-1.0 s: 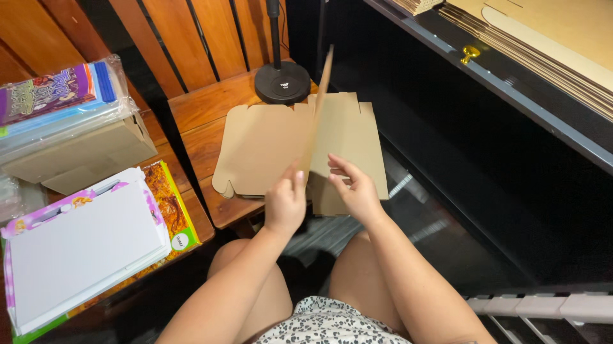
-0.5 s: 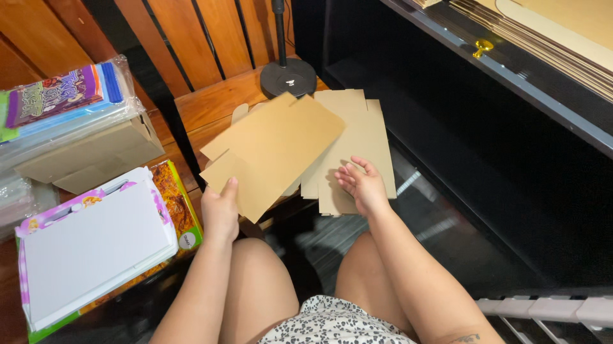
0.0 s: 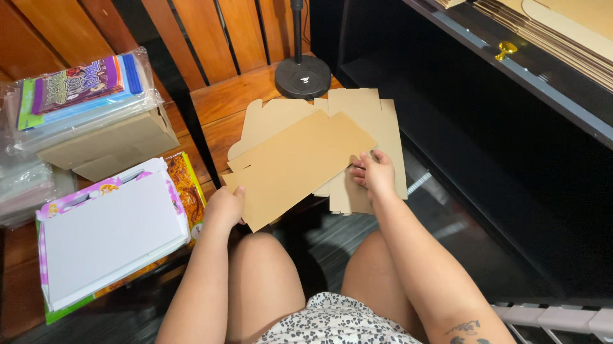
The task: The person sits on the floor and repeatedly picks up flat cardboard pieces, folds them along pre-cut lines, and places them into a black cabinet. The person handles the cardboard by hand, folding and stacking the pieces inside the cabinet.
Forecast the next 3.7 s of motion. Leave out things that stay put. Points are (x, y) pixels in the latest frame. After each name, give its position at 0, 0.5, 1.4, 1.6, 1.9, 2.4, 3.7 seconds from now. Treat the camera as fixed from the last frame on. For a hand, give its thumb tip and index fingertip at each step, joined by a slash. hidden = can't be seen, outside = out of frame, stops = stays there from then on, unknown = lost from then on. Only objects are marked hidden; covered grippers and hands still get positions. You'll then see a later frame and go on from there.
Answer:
flat brown cardboard box blank: (296, 167) (295, 164) (295, 156) (299, 149) (302, 154) (295, 126) outside
left hand: (242, 187)/(230, 195) (244, 186)/(232, 190) (247, 184)/(237, 189) (246, 184)/(240, 187) (246, 184)/(228, 177) (230, 183)/(175, 180) outside
right hand: (362, 154)/(375, 154) (363, 148)/(375, 153) (355, 148)/(360, 143) (359, 151)/(365, 146) (359, 159)/(368, 146) (380, 142)/(390, 126) outside

